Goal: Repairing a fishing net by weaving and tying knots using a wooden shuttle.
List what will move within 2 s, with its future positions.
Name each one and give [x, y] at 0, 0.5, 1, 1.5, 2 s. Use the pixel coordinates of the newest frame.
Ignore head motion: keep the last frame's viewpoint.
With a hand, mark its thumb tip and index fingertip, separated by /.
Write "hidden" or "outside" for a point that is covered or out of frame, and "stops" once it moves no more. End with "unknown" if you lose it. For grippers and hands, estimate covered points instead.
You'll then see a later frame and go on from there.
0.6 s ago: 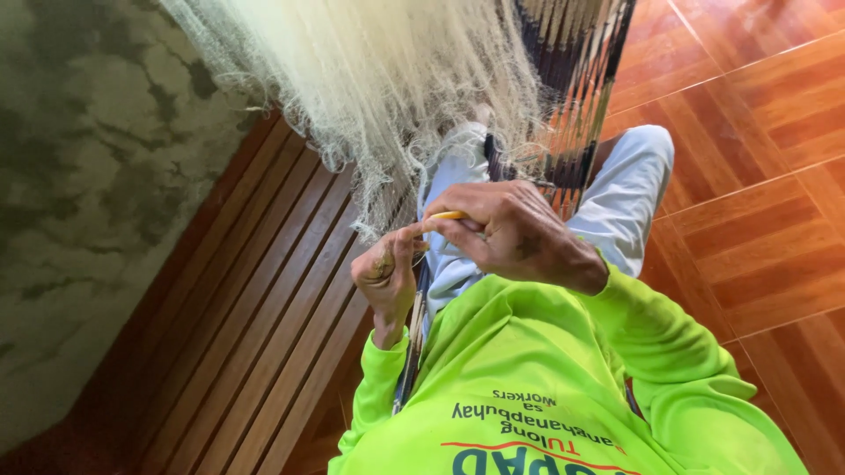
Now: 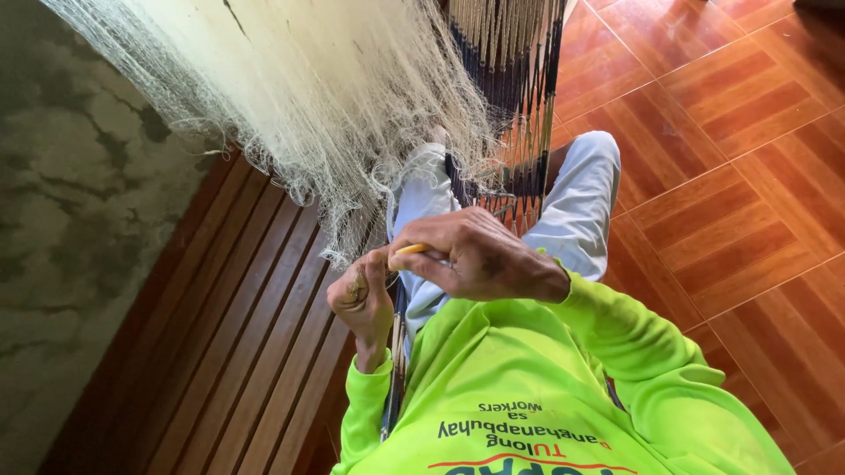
yellow netting shuttle: [412, 249] [418, 302] [427, 289] [422, 241] [413, 263]
left hand: [371, 249]/[391, 291] [396, 246]/[400, 253] [348, 248]/[380, 258] [347, 249]/[381, 268] [353, 252]/[383, 274]
right hand: [400, 257]/[403, 265] [407, 295]/[375, 271] [404, 286]/[378, 259] [431, 252]/[412, 250] [403, 260]/[391, 251]

